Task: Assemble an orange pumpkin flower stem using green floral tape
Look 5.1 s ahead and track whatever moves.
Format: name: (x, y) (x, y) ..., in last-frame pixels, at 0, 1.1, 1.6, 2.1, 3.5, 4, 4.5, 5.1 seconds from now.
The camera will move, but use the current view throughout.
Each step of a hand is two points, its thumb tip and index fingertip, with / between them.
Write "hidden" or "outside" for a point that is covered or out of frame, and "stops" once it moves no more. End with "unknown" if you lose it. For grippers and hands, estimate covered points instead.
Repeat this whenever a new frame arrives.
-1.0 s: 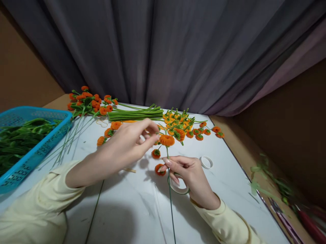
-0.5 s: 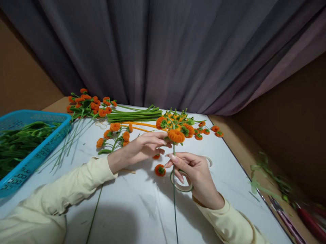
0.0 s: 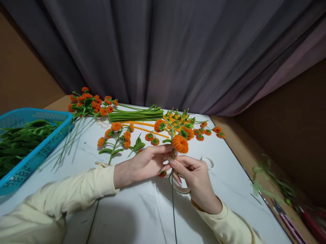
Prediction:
orange pumpkin flower stem: (173, 152) (171, 164) (174, 159) (180, 170) (169, 162) (168, 164) (173, 166) (175, 162)
green floral tape roll: (180, 182) (177, 196) (184, 196) (183, 205) (191, 188) (180, 183) (175, 183) (172, 186)
left hand: (175, 149)/(175, 149) (175, 167)/(169, 165) (183, 166)/(174, 169) (188, 187)/(177, 176) (175, 166)/(174, 183) (174, 166)/(174, 178) (178, 169)/(170, 183) (183, 169)/(171, 184)
right hand: (170, 160)/(168, 169) (170, 177)/(168, 189) (175, 173)/(170, 181) (177, 185)/(175, 198) (170, 177)/(171, 181) (170, 183)/(170, 172) (185, 163)/(180, 160) (161, 168)/(161, 168)

